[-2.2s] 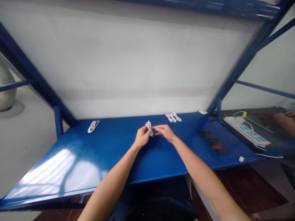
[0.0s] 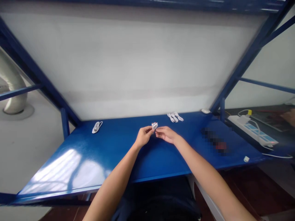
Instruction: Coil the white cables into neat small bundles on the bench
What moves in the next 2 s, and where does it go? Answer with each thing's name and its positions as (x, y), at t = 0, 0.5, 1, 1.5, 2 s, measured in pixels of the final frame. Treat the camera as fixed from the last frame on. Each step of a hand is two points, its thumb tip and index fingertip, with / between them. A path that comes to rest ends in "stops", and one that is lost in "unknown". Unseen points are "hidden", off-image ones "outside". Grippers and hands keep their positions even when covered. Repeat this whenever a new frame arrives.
left hand: (155, 130)/(156, 129) (155, 131)/(157, 132) (154, 131)/(155, 131) (150, 132)/(150, 130) (148, 132)/(148, 126)
right hand: (155, 131)/(155, 130) (153, 132)/(155, 133) (155, 132)/(154, 128) (158, 133)/(155, 130) (159, 132)/(159, 120)

